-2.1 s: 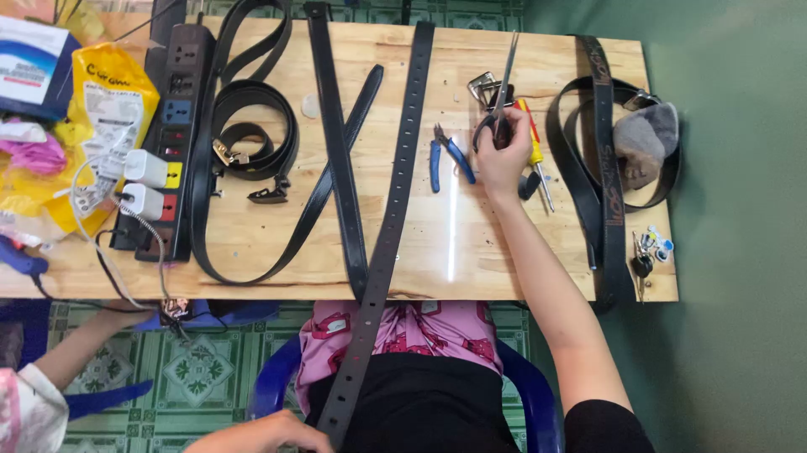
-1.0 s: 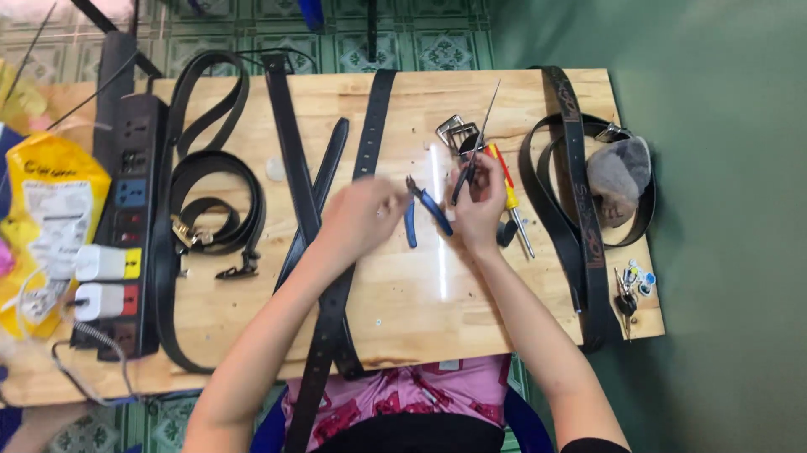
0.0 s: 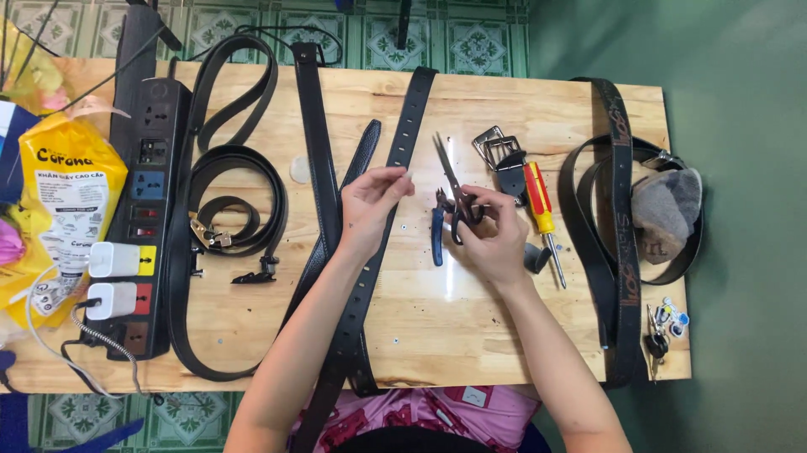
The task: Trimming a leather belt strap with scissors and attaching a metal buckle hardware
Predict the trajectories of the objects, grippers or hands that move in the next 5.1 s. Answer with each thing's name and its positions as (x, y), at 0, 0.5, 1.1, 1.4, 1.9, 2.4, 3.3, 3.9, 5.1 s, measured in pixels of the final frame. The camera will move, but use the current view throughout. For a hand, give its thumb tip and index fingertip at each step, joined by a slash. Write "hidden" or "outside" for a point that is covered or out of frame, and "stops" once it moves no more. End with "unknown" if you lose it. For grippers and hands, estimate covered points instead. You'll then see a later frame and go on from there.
black-handled scissors: (459, 198) (446, 207) (441, 207) (441, 210) (440, 209) (441, 212) (437, 216) (436, 214) (447, 201)
left hand: (406, 181)/(403, 169) (402, 184)/(401, 174) (419, 198)/(416, 190) (423, 201)/(420, 193) (418, 199)/(416, 191) (418, 199)/(413, 194) (419, 203)/(417, 197) (417, 200)/(415, 192) (129, 390)/(154, 356)
right hand: (452, 217)/(473, 204) (454, 230)/(468, 220) (443, 243)/(467, 220) (435, 245)/(465, 224) (444, 245)/(468, 231) (438, 250)/(468, 227) (436, 254)/(460, 231) (437, 248)/(459, 229) (433, 230)/(466, 225)

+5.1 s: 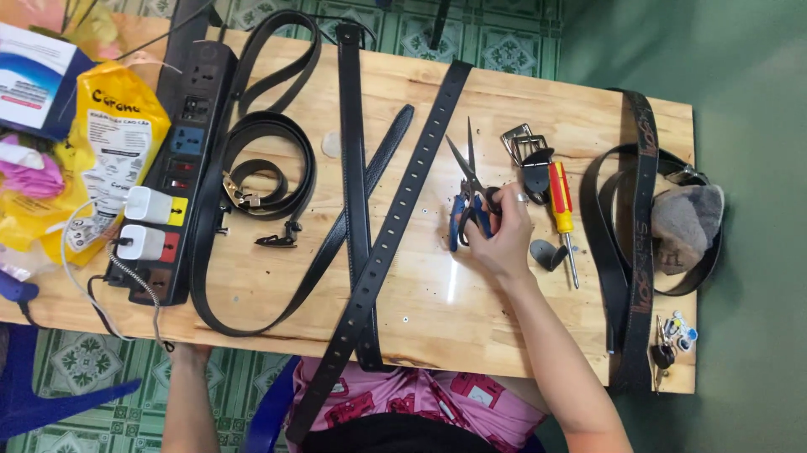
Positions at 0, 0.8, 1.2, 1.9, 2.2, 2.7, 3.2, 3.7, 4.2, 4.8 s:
left hand: (138, 342)/(165, 313) (238, 362)/(241, 370) (376, 298)/(365, 312) (451, 178)/(453, 165) (451, 177)/(453, 168) (448, 178)/(449, 170) (442, 169)/(441, 164) (451, 176)/(448, 169) (454, 176)/(451, 171) (440, 167)/(440, 162)
right hand: (458, 213)/(490, 211) (461, 220)/(489, 215) (463, 223)/(489, 216) (461, 227)/(486, 219) (459, 228)/(483, 215) (457, 227)/(481, 213) (461, 228)/(487, 212) (456, 229)/(485, 213) (458, 231)/(484, 215) (467, 224)/(486, 216)

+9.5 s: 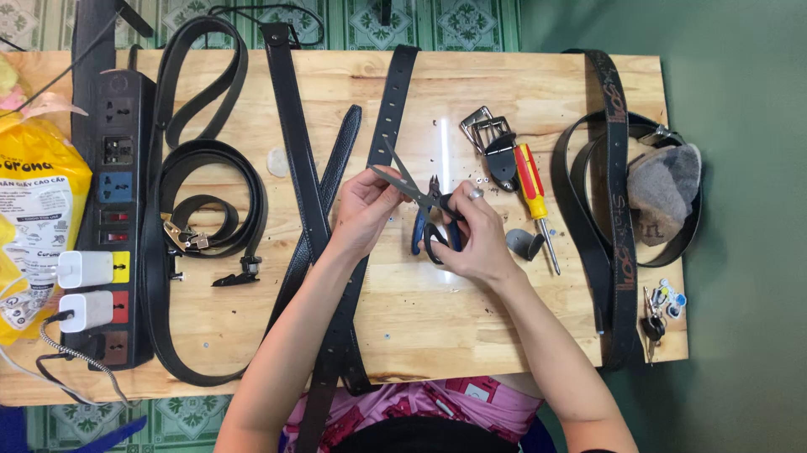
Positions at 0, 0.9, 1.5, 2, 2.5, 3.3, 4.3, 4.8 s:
left hand: (402, 182)/(403, 178) (393, 174)/(397, 164) (400, 180)/(396, 170) (403, 185)/(393, 174) (405, 186)/(391, 183) (394, 178)/(375, 186) (400, 185)/(399, 173) (405, 190)/(400, 177)
right hand: (426, 242)/(450, 224) (439, 218)/(454, 209) (435, 229)/(453, 214) (434, 234)/(453, 217) stops

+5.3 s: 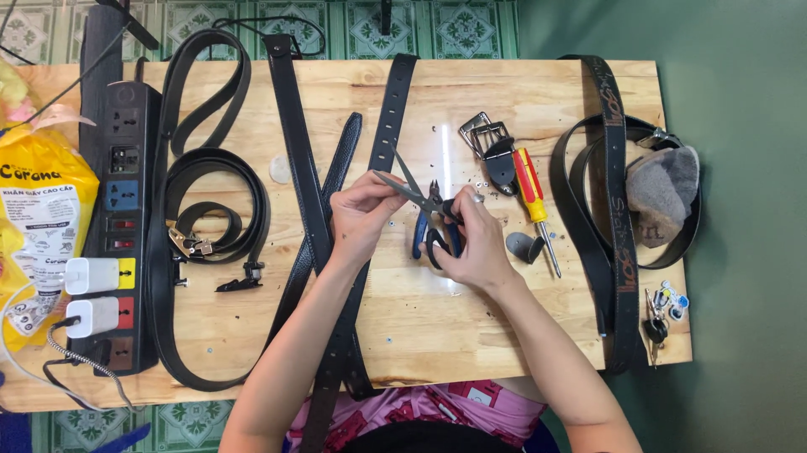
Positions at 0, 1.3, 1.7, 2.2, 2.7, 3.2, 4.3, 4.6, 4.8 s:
left hand: (413, 197)/(406, 186) (400, 185)/(393, 175) (404, 187)/(397, 180) (409, 193)/(404, 184) (409, 193)/(404, 185) (403, 191)/(400, 183) (402, 189)/(401, 175) (406, 191)/(401, 181) (412, 193)/(407, 184)
right hand: (422, 247)/(452, 222) (434, 232)/(459, 218) (424, 242)/(450, 223) (419, 247)/(450, 223) (431, 246)/(452, 228) (433, 240)/(452, 228) (424, 245)/(451, 223) stops

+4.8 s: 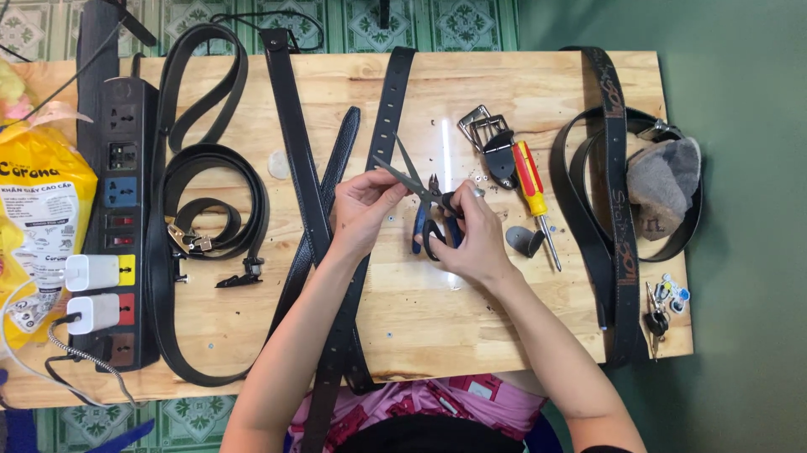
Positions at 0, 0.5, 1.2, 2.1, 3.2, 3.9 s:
left hand: (411, 186)/(406, 177) (411, 188)/(408, 180) (397, 180)/(396, 172) (406, 187)/(405, 180) (394, 178)/(394, 168) (397, 181)/(396, 172)
right hand: (420, 238)/(450, 215) (416, 243)/(449, 214) (434, 228)/(455, 216) (420, 240)/(449, 216) (429, 233)/(456, 213) (429, 237)/(452, 218)

